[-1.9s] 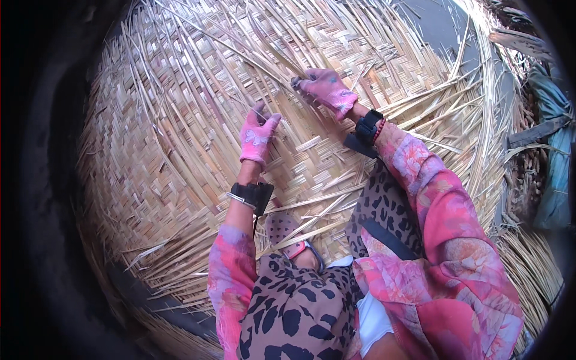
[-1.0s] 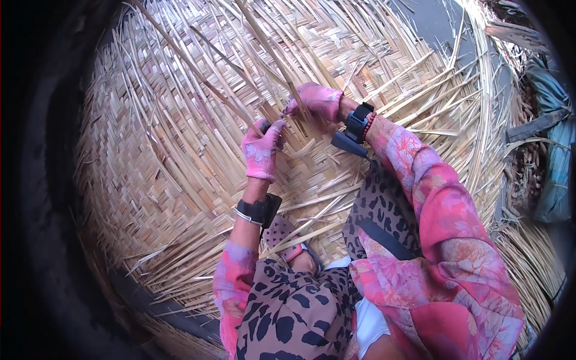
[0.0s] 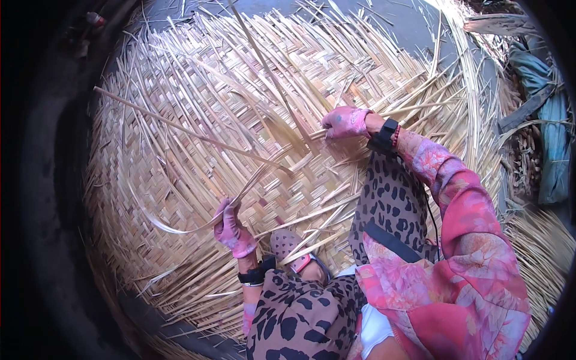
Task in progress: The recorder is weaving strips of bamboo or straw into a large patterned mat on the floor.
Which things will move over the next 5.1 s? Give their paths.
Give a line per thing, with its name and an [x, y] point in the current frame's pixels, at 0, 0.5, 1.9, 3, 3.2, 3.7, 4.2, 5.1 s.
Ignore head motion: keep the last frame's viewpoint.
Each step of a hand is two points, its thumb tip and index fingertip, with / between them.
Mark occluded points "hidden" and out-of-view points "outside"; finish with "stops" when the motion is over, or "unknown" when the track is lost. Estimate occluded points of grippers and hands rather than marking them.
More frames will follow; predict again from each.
bunch of bamboo strips: [256, 175] [266, 169] [238, 205] [229, 209] [230, 202] [228, 195] [237, 207] hidden
left hand: [222, 206]/[221, 198] [242, 175]/[246, 168] [257, 179]/[248, 172] [244, 188]/[241, 183] [242, 187]/[234, 182] [240, 180]/[235, 173] [259, 180]/[255, 174] [204, 218]/[208, 202]
right hand: [327, 136]/[329, 134] [312, 130]/[316, 127] [326, 133]/[320, 127] [317, 130]/[319, 125] [316, 128]/[316, 127] [316, 126]/[316, 123] [322, 127]/[328, 124] [269, 187]/[269, 180]

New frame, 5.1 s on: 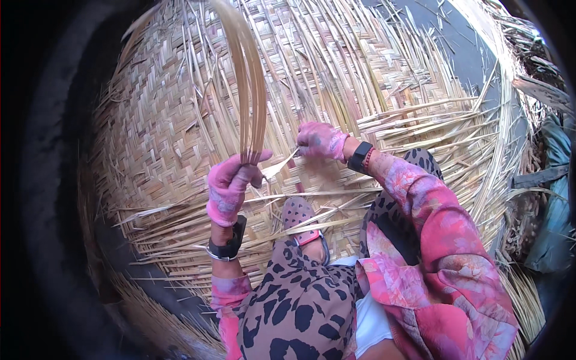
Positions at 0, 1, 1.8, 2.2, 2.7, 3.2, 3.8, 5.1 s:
bunch of bamboo strips: [250, 90] [281, 94] [294, 87] [276, 99] [218, 179] hidden hidden hidden
bunch of bamboo strips: hidden hidden hidden hidden hidden [221, 109] [227, 116] [234, 105]
left hand: [234, 157]/[243, 143] [282, 131]/[273, 125] [287, 119]/[280, 116] [248, 131]/[247, 122] [226, 173]/[226, 166] [218, 137]/[220, 132] [252, 162]/[243, 157] [240, 125]/[253, 124]
right hand: [299, 154]/[300, 147] [297, 139]/[302, 137] [301, 132]/[309, 132] [303, 139]/[296, 134] [302, 154]/[294, 152] [264, 138]/[272, 140] [273, 133]/[282, 140] [282, 118]/[285, 123]

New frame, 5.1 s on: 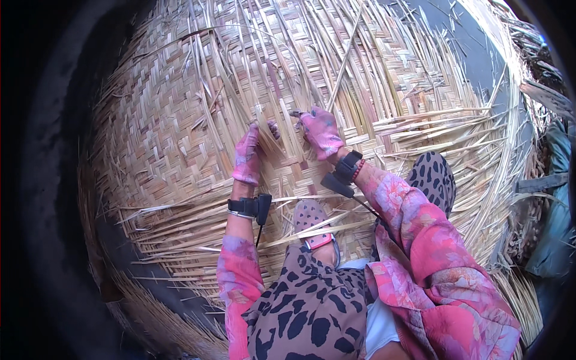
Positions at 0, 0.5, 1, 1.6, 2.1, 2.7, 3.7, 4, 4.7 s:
bunch of bamboo strips: [245, 103] [232, 103] [221, 178] [173, 220] [249, 92] [251, 95] [252, 95] [222, 119] [174, 244]
left hand: [251, 125]/[264, 124] [235, 135]/[252, 126] [240, 168]/[233, 166] [130, 225]/[135, 203] [237, 133]/[226, 129] [260, 196]/[259, 185] [242, 146]/[237, 141] [237, 159]/[237, 146] [138, 272]/[137, 253]
right hand: [295, 119]/[298, 123] [276, 151]/[278, 144] [294, 162]/[281, 153] [247, 176]/[244, 170] [251, 141]/[260, 149] [252, 139]/[259, 147] [255, 138]/[262, 145] [245, 147]/[250, 148] [254, 162]/[249, 155]

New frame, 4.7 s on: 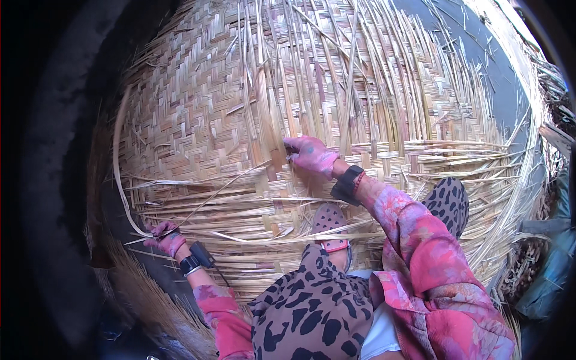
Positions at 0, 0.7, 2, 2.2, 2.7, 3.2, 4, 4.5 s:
bunch of bamboo strips: [184, 220] [206, 181] [244, 109] [220, 127] [233, 116] [255, 117] [255, 117] hidden
long bamboo strip: hidden hidden hidden hidden [231, 78] [172, 232] [186, 189] hidden
left hand: [140, 241]/[144, 222] [214, 172]/[211, 166] [231, 141]/[249, 138] [210, 149]/[216, 140] [217, 126]/[211, 121] [156, 201]/[160, 199] [243, 158]/[240, 155] [265, 165]/[259, 149]
right hand: [288, 156]/[284, 147] [255, 169]/[253, 160] [258, 163]/[257, 159] [265, 163]/[257, 158] [231, 159]/[229, 150] [268, 141]/[262, 131] [309, 172]/[299, 159] [493, 202]/[489, 198]

